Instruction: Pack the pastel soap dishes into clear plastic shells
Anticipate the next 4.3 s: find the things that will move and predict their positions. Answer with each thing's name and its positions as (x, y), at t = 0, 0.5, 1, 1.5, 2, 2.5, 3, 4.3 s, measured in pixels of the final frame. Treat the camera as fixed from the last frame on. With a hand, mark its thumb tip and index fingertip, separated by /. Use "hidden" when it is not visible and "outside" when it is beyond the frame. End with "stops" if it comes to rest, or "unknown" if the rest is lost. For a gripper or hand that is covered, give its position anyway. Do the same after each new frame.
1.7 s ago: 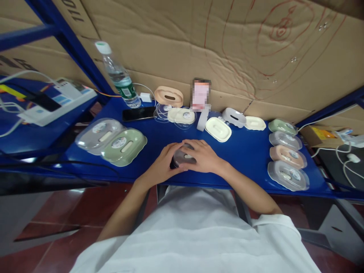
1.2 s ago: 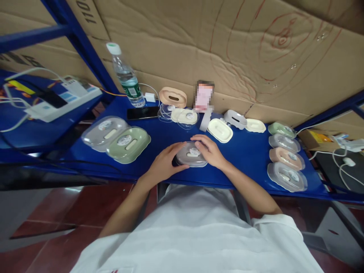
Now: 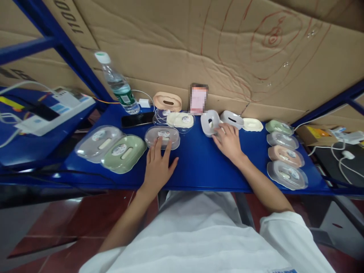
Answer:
grey slotted soap dish: (210, 123) (200, 150) (192, 151) (191, 160) (189, 155) (191, 156) (194, 162) (190, 160)
cream soap dish base: (221, 132) (221, 132) (206, 158) (193, 162) (190, 156) (190, 157) (193, 163) hidden
clear plastic lid with sticker: (184, 121) (184, 121) (184, 121) (184, 121) (184, 121) (186, 122) (200, 141) (191, 156)
left hand: (176, 158)/(172, 140) (182, 167)/(189, 155) (191, 165)/(196, 160) (186, 175)/(190, 166) (184, 170)/(187, 161) (184, 170)/(187, 163) (184, 174)/(189, 169) (185, 170)/(184, 152)
right hand: (212, 136)/(212, 130) (211, 159)/(208, 153) (215, 150)/(206, 145) (201, 170)/(192, 161) (200, 166)/(191, 161) (193, 132)/(185, 124) (209, 151)/(202, 146) (200, 170)/(194, 161)

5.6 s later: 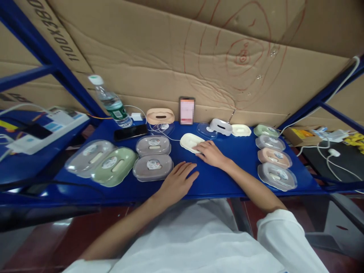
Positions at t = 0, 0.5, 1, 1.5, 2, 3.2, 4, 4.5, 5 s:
peach slotted soap dish: (160, 116) (160, 116) (160, 116) (162, 121) (165, 120) (192, 158) (197, 168) (197, 167) (223, 152)
cream soap dish base: (192, 143) (188, 143) (194, 166) (193, 167) (196, 166) (192, 159) (195, 168) hidden hidden
clear plastic lid with sticker: (162, 128) (162, 128) (162, 128) (162, 128) (162, 128) (162, 128) (191, 153) (199, 167) (224, 151)
left hand: (189, 177)/(198, 174) (187, 177)/(194, 169) (191, 180)/(195, 177) (191, 181)/(194, 178) (190, 180)/(195, 177) (191, 179)/(197, 167) (189, 179)/(191, 177) (191, 179)/(196, 167) (192, 182)/(197, 168)
right hand: (196, 154)/(192, 149) (196, 154)/(192, 151) (182, 134)/(168, 128) (171, 137)/(166, 129) (172, 127)/(168, 125) (196, 157)/(188, 149) (204, 154)/(198, 145) (203, 184)/(198, 170) (230, 162)/(226, 150)

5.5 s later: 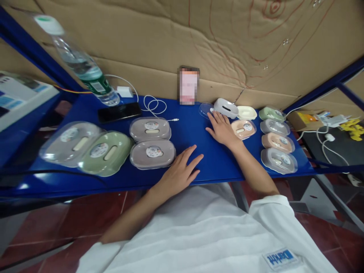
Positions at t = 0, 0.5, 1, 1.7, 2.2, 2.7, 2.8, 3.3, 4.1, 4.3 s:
grey slotted soap dish: (226, 108) (223, 112) (203, 157) (206, 159) (200, 147) (205, 155) (206, 154) (206, 163) (203, 158) (203, 154)
cream soap dish base: (247, 113) (247, 113) (247, 113) (231, 112) (218, 151) (206, 155) (206, 154) (206, 163) hidden hidden
clear plastic lid with sticker: (208, 111) (193, 129) (193, 129) (193, 129) (193, 129) (193, 129) (193, 129) (200, 130) (204, 155) (204, 151)
left hand: (197, 170)/(203, 156) (197, 170)/(203, 157) (199, 175)/(207, 162) (199, 176)/(204, 165) (191, 166)/(197, 157) (199, 171)/(203, 161) (195, 169)/(201, 161) (199, 173)/(197, 167) (198, 169)/(198, 150) (198, 169)/(198, 147)
right hand: (208, 129)/(209, 115) (219, 122)/(218, 112) (211, 176)/(201, 171) (227, 115)/(229, 110) (215, 164)/(204, 159) (217, 163)/(213, 148) (222, 159)/(215, 148) (206, 143)/(204, 132) (213, 170)/(203, 163) (213, 163)/(204, 157)

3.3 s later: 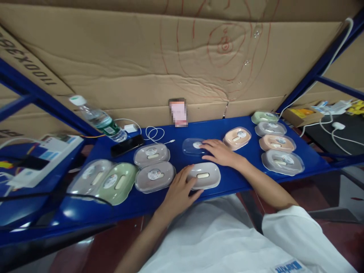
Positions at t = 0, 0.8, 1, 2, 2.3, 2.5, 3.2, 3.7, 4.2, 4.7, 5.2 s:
grey slotted soap dish: (155, 177) (155, 177) (155, 177) (157, 175) (176, 164) (172, 164) stops
clear plastic lid with sticker: (155, 174) (155, 174) (155, 174) (155, 173) (176, 161) (173, 160) stops
peach slotted soap dish: (237, 138) (237, 138) (237, 138) (212, 160) (209, 163) (212, 161) (209, 158) (207, 154) (195, 141) (190, 141) (193, 139)
clear plastic lid with sticker: (239, 136) (239, 136) (239, 136) (212, 156) (202, 143) (190, 135) stops
grey slotted soap dish: (203, 176) (199, 171) (199, 168) (219, 122) (219, 122) (218, 123) (219, 135) (218, 141) (218, 141) (223, 126) (227, 130)
cream soap dish base: (203, 176) hidden hidden hidden hidden hidden hidden hidden (219, 147) (219, 147) (229, 143)
clear plastic lid with sticker: (195, 146) (200, 168) (199, 165) (220, 120) (220, 120) (219, 120) (220, 131) (222, 123) (222, 123) hidden hidden
left hand: (199, 188)/(196, 181) (198, 184)/(193, 164) (198, 183)/(192, 162) (166, 182)/(167, 172) (184, 169)/(186, 160) (209, 172)/(208, 159) (208, 165)/(208, 162) (203, 155)/(201, 157) (194, 149)/(193, 148) (192, 151)/(195, 143) (193, 149)/(191, 150)
right hand: (202, 156)/(199, 146) (211, 182)/(199, 176) (210, 175)/(200, 170) (210, 169)/(206, 154) (199, 147)/(199, 138) (214, 130)/(211, 121) (216, 130)/(214, 125) (216, 140)/(214, 138) (216, 143)/(211, 137) (222, 132)/(216, 125) (209, 148)/(202, 139)

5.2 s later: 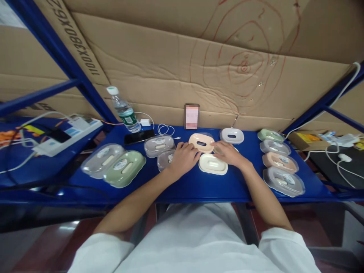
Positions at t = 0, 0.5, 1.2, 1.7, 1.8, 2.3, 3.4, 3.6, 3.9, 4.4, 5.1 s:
grey slotted soap dish: (159, 146) (159, 146) (159, 146) (159, 146) (159, 146) (159, 146) (177, 146) (182, 152) (186, 152) (188, 141) (170, 136)
clear plastic lid with sticker: (159, 143) (159, 143) (159, 143) (159, 143) (159, 143) (159, 143) (179, 142) (182, 141) (171, 145) stops
grey slotted soap dish: (166, 160) (180, 161) (199, 152) (202, 151) (202, 151) (206, 147) (234, 133) stops
cream soap dish base: hidden hidden hidden hidden hidden (203, 162) (202, 153) (203, 153) (204, 153) (203, 160) (208, 159)
clear plastic lid with sticker: (168, 158) (181, 159) (200, 148) (210, 135) (210, 135) (212, 139) stops
peach slotted soap dish: (201, 143) (213, 135) stops
cream soap dish base: (234, 153) (242, 152) stops
clear plastic lid with sticker: (121, 165) (121, 165) (121, 165) (121, 165) (121, 165) (121, 165) (121, 165) (121, 165) (121, 165) (121, 165) (127, 161)
left hand: (199, 152)/(197, 153) (187, 168)/(191, 150) (202, 157)/(203, 140) (201, 160)/(203, 152) (200, 161)/(203, 155) (203, 155)/(206, 148) (182, 146)/(176, 134) (184, 143)/(180, 136) (191, 149)/(186, 146) (188, 145)/(189, 141) (156, 144)/(155, 132)
right hand: (213, 154)/(209, 145) (219, 147)/(223, 139) (202, 158)/(197, 145) (221, 138)/(217, 135) (217, 141)/(214, 141) (206, 155)/(201, 146) (199, 161)/(195, 158) (200, 160)/(195, 156) (199, 162)/(194, 159) (200, 162)/(195, 159) (200, 165)/(193, 161)

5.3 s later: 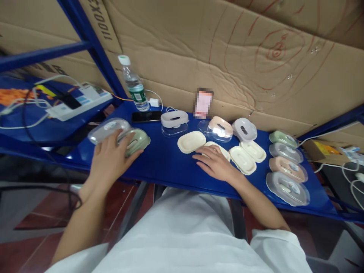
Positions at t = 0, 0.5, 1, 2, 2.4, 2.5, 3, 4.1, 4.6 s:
green slotted soap dish: (136, 142) (164, 152) (205, 140) (204, 145) (207, 142) (207, 141) (189, 109) (180, 111) (180, 111)
clear plastic lid with sticker: (134, 138) (162, 147) (209, 128) hidden hidden hidden hidden hidden hidden
cream soap dish base: hidden hidden hidden (205, 146) (204, 145) (203, 145) (201, 143) (199, 143) (204, 137)
grey scalloped soap dish: (107, 131) (107, 131) (107, 131) (107, 131) (107, 131) (107, 131) (107, 131) (128, 144) (195, 156)
clear plastic lid with sticker: (108, 127) (108, 127) (108, 127) (108, 127) (108, 127) (108, 127) (108, 127) (128, 139) (185, 141)
left hand: (142, 150)/(138, 133) (163, 147)/(162, 141) (206, 125)/(203, 128) (202, 153)/(205, 145) (203, 143)/(205, 141) (202, 139)/(204, 140) (183, 115)/(185, 114) (137, 149)/(128, 131) (181, 137)/(188, 134)
right hand: (199, 163)/(191, 160) (191, 169)/(181, 154) (220, 145)/(216, 134) (215, 150)/(205, 141) (215, 146)/(203, 135) (213, 147)/(201, 137) (210, 149)/(201, 145) (203, 148)/(196, 143) (194, 159)/(187, 149)

